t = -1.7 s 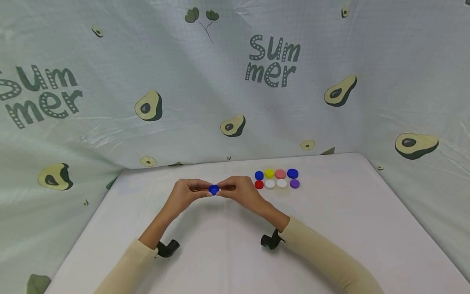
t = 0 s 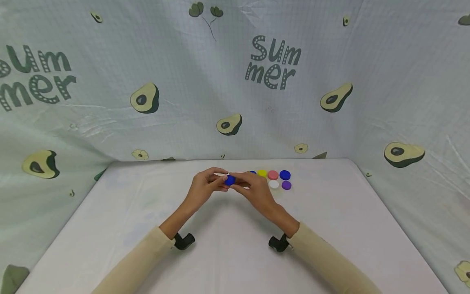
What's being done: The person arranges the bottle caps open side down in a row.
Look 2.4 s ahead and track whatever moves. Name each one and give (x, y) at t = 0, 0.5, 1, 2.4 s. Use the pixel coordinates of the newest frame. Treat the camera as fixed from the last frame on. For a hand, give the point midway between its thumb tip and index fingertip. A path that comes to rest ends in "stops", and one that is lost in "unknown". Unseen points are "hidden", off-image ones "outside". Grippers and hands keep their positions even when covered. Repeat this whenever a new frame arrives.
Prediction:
blue bottle cap: (230, 180) (236, 181) (250, 188) (254, 193)
left hand: (224, 177) (230, 182) (246, 189) (248, 194)
right hand: (228, 181) (234, 183) (247, 190) (251, 195)

